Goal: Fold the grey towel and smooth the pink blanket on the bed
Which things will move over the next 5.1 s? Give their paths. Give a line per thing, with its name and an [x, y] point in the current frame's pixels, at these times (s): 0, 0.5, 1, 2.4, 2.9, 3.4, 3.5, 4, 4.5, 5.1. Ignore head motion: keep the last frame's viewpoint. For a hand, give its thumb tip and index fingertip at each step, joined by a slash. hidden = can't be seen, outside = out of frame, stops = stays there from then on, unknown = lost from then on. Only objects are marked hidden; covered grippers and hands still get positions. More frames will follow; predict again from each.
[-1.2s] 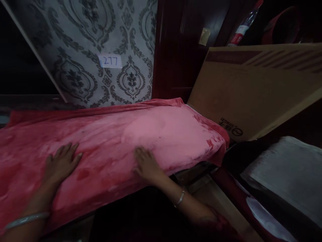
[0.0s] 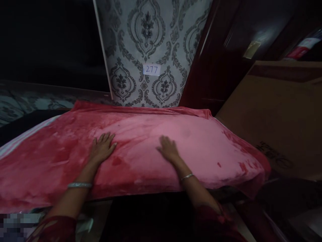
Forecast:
right hand: [157, 148]/[159, 139] [182, 151]/[184, 143] [179, 179]/[172, 161] [161, 174]/[158, 159] [192, 162]/[192, 155] [162, 162]/[163, 153] [159, 168]/[158, 158] [188, 168]/[184, 162] [168, 138]/[168, 131] [174, 138]/[171, 139]

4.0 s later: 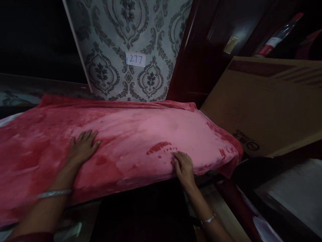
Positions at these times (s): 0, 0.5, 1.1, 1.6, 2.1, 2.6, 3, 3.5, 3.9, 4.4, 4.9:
pink fleece blanket: [125, 140] [124, 141] [123, 139] [123, 140] [122, 139] [123, 139] [122, 138] [125, 138] [131, 144] [136, 144] [134, 142]
right hand: [175, 160]/[172, 154] [157, 133]/[156, 125] [162, 132]/[159, 134] [158, 133]/[159, 127] [126, 156]/[127, 144] [177, 135]/[177, 129] [139, 140]/[137, 131] [212, 139]/[211, 135] [154, 137]/[153, 130] [151, 140]/[149, 133] [151, 140]/[149, 134]

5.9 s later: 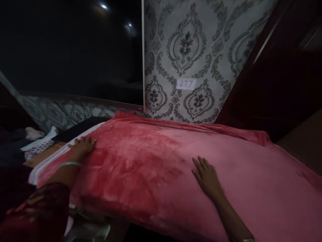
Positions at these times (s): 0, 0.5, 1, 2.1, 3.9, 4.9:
pink fleece blanket: [172, 165] [175, 166] [175, 166] [174, 168] [173, 158] [167, 160]
right hand: [194, 170]/[193, 160] [195, 170]/[194, 160] [195, 169]/[193, 160] [195, 169]/[193, 159] [198, 158]/[197, 151] [200, 165]/[199, 154]

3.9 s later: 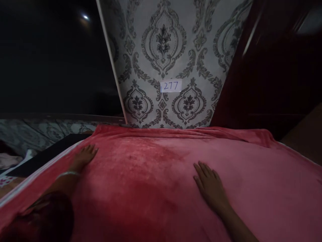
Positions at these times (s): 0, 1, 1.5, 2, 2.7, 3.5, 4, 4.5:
pink fleece blanket: [166, 178] [161, 178] [166, 178] [160, 174] [163, 175] [169, 186] [173, 200] [175, 205]
right hand: [196, 176]/[194, 165] [200, 183]/[198, 167] unknown

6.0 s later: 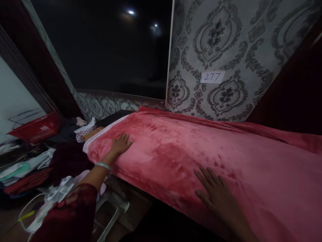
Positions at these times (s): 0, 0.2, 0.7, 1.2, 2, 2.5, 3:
pink fleece blanket: [191, 158] [191, 158] [192, 157] [190, 156] [188, 155] [186, 153] [185, 153]
left hand: [132, 141]/[130, 135] [127, 142]/[124, 135] [190, 174]/[191, 159] [150, 142]/[148, 133] [136, 133]/[134, 127] [188, 151]/[192, 143] unknown
right hand: [198, 190]/[194, 173] [197, 189]/[194, 173] [207, 169]/[205, 159] [206, 171]/[204, 161] [202, 161]/[201, 152] stops

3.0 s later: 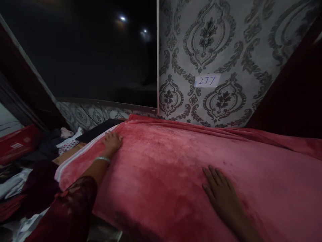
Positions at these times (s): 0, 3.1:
pink fleece blanket: [184, 171] [190, 179]

